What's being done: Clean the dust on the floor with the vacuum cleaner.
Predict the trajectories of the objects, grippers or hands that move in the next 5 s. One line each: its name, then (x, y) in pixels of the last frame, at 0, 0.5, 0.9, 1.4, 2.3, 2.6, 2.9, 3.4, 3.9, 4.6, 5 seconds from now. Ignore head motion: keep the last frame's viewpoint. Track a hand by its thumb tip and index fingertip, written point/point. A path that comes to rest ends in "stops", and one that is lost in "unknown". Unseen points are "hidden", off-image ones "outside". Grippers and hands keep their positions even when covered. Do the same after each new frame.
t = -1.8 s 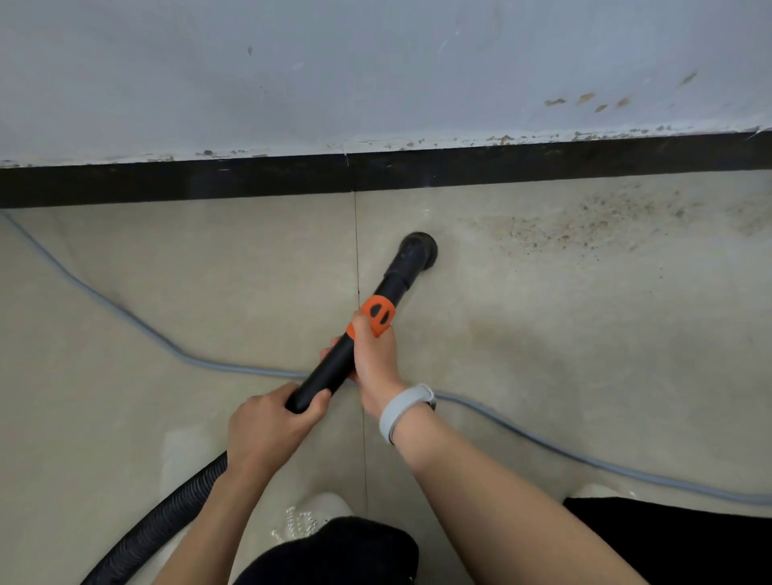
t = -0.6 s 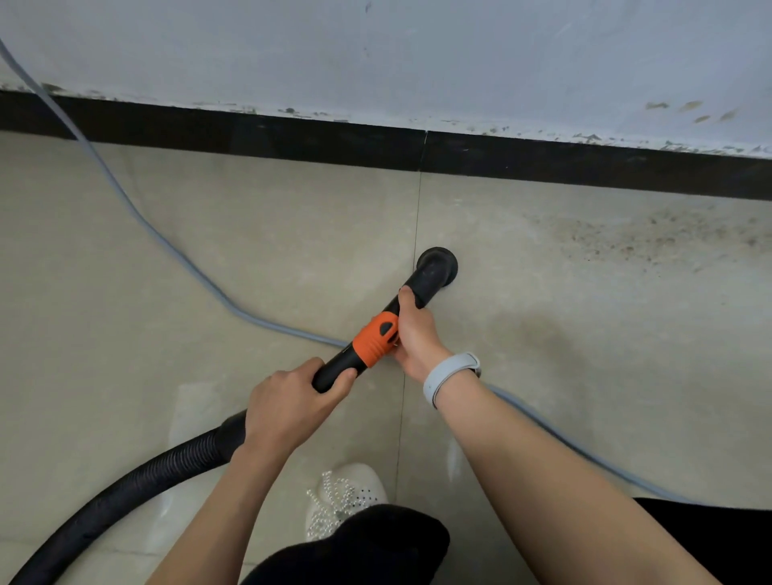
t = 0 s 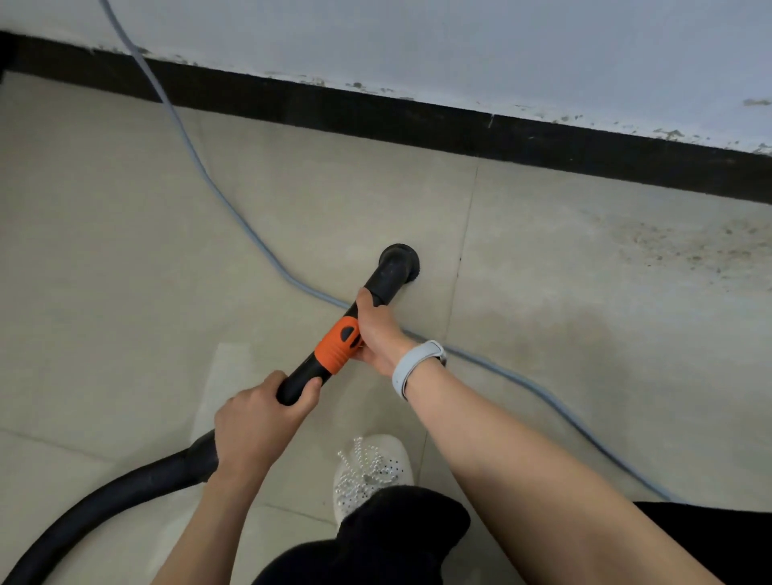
black vacuum hose wand with orange collar and round brush: (320, 364) (251, 425) (217, 437) (246, 447) (543, 388) (448, 338) (297, 401) (197, 545) (221, 507) (443, 299) (547, 328)
left hand: (315, 377)/(284, 402) (242, 449)/(226, 473) (214, 455)/(209, 486) (245, 465)/(233, 497) (539, 398)/(497, 372) (443, 353)/(402, 354) (295, 424)/(269, 446) (192, 564)/outside (218, 520)/(217, 562) (441, 307)/(405, 316) (547, 334)/(504, 326)
right hand: (359, 294)/(352, 311) (273, 340)/(287, 357) (212, 340)/(237, 355) (241, 355)/(260, 366) (616, 362)/(575, 367) (490, 286)/(477, 301) (326, 323)/(326, 338) (178, 458)/(215, 456) (193, 417)/(244, 418) (476, 251)/(472, 264) (585, 298)/(572, 308)

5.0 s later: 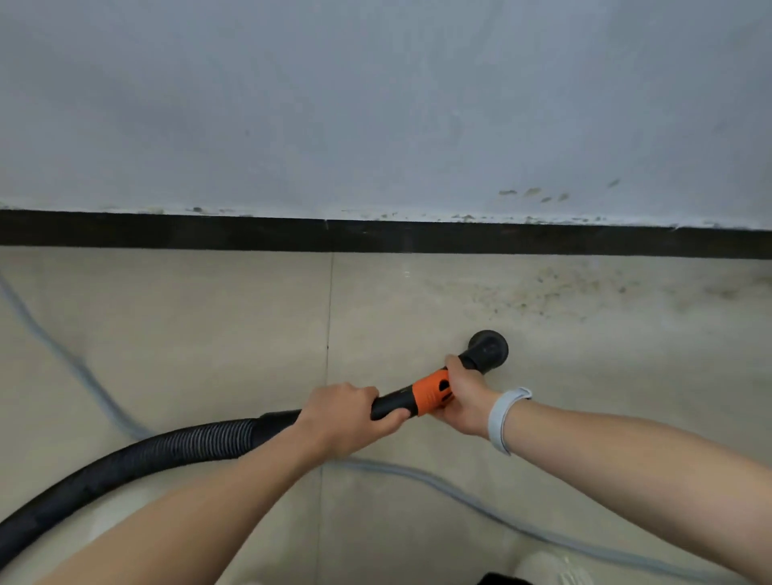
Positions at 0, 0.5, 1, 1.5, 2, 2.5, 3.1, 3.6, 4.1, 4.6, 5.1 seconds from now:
black vacuum hose wand with orange collar and round brush: (410, 399) (371, 339) (446, 420) (384, 414) (437, 352) (466, 357) (525, 407) (484, 326) (596, 327) (530, 330) (487, 334)
left hand: (404, 408)/(367, 408) (370, 342)/(342, 367) (452, 428)/(413, 432) (387, 424)/(356, 447) (435, 365)/(402, 374) (469, 367)/(428, 375) (521, 415)/(483, 415) (487, 332)/(455, 345) (568, 347)/(546, 324) (478, 360)/(457, 339) (458, 367)/(428, 359)
right hand: (439, 361)/(433, 373) (393, 297)/(390, 307) (479, 378)/(475, 389) (402, 350)/(401, 366) (453, 305)/(453, 315) (491, 315)/(491, 325) (558, 371)/(553, 378) (509, 284)/(503, 293) (634, 278)/(632, 290) (566, 283)/(562, 294) (523, 281)/(519, 294)

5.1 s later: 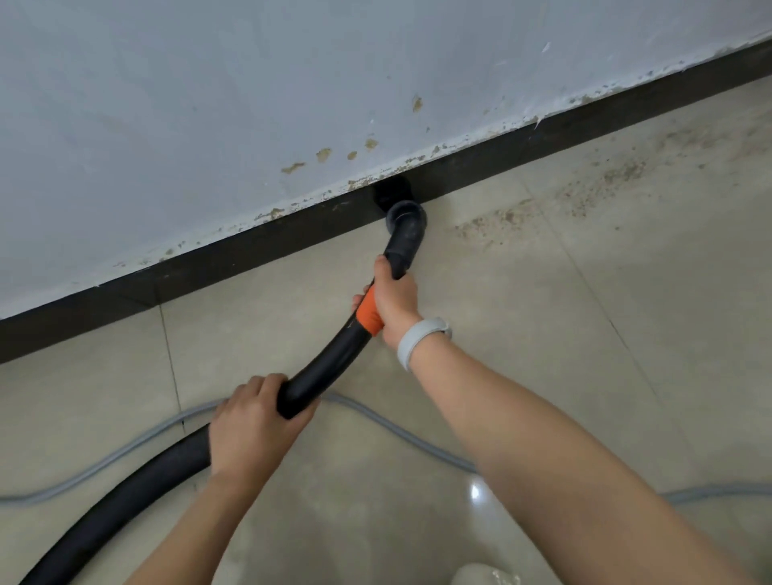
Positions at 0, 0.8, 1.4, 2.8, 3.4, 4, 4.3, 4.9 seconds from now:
black vacuum hose wand with orange collar and round brush: (350, 341) (377, 319) (409, 289) (527, 392) (535, 431) (588, 516) (598, 501) (491, 300)
left hand: (319, 400)/(291, 398) (324, 357)/(305, 338) (385, 318)/(359, 307) (506, 411)/(476, 379) (518, 445)/(487, 400) (567, 498)/(549, 447) (577, 484)/(555, 436) (476, 314)/(446, 311)
right hand: (377, 259)/(377, 276) (430, 261)/(419, 281) (452, 228)/(441, 249) (593, 355)/(565, 370) (620, 442)/(597, 442) (668, 570)/(640, 549) (688, 547)/(653, 527) (565, 258)/(539, 279)

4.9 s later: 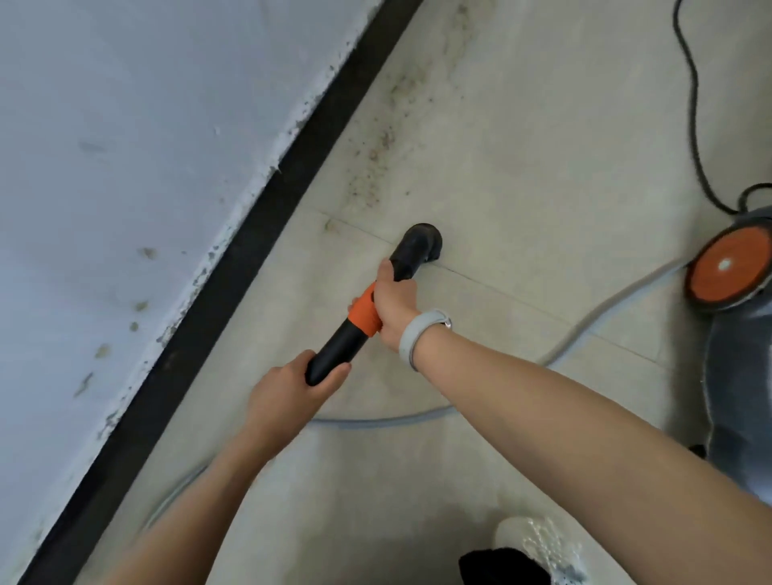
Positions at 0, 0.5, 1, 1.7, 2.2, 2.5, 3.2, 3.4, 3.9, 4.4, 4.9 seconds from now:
black vacuum hose wand with orange collar and round brush: (350, 337) (311, 370) (353, 288) (299, 335) (382, 355) (340, 342) (352, 306) (328, 297) (413, 299) (357, 260) (349, 218)
left hand: (342, 363)/(320, 378) (311, 396)/(287, 423) (355, 307)/(334, 329) (296, 357)/(282, 379) (371, 384)/(352, 387) (344, 363)/(321, 380) (358, 320)/(337, 343) (334, 311)/(317, 338) (413, 317)/(387, 331) (365, 281)/(339, 297) (358, 229)/(330, 245)
right hand: (379, 259)/(378, 282) (316, 303)/(324, 330) (342, 229)/(359, 243) (300, 273)/(316, 287) (400, 299)/(403, 315) (348, 282)/(352, 295) (348, 244)/(360, 255) (321, 234)/(337, 247) (421, 241)/(426, 258) (345, 205)/(348, 220) (344, 174)/(350, 191)

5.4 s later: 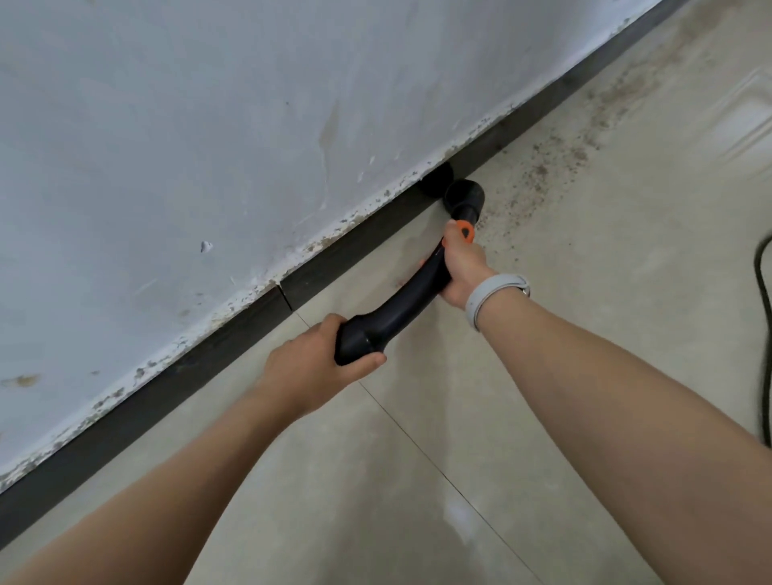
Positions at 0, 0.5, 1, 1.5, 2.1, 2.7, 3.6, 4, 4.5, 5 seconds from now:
black vacuum hose wand with orange collar and round brush: (416, 293) (361, 386) (333, 536) (332, 530) (396, 435) (457, 342) (422, 469) (466, 350) (406, 416) (442, 504)
left hand: (382, 352)/(352, 327) (339, 454)/(321, 429) outside outside (399, 481)/(379, 479) (446, 388)/(425, 371) (412, 535)/(387, 517) (453, 388)/(422, 376) (391, 463)/(378, 451) (436, 551)/(406, 545)
right hand: (439, 222)/(438, 241) (370, 319)/(372, 330) (334, 437)/(338, 452) (328, 432)/(334, 449) (400, 359)/(400, 378) (456, 286)/(459, 302) (433, 388)/(432, 405) (477, 288)/(475, 305) (426, 338)/(426, 355) (461, 420)/(455, 446)

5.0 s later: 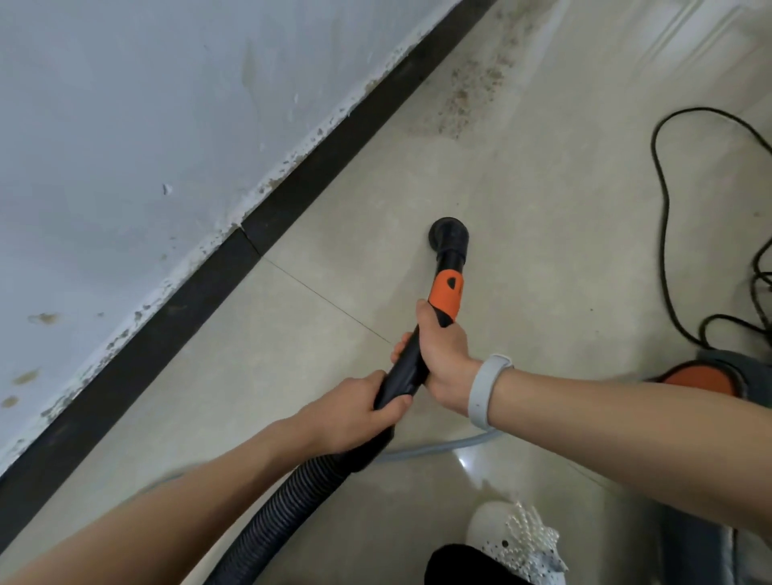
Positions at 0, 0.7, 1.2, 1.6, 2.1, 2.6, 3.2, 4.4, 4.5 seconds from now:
black vacuum hose wand with orange collar and round brush: (409, 368) (470, 237) (457, 355) hidden hidden hidden hidden outside outside
left hand: (408, 397)/(387, 403) (458, 262)/(438, 256) (424, 414)/(402, 396) unknown
right hand: (414, 305)/(413, 326) (478, 191)/(476, 207) (464, 283)/(462, 307) unknown

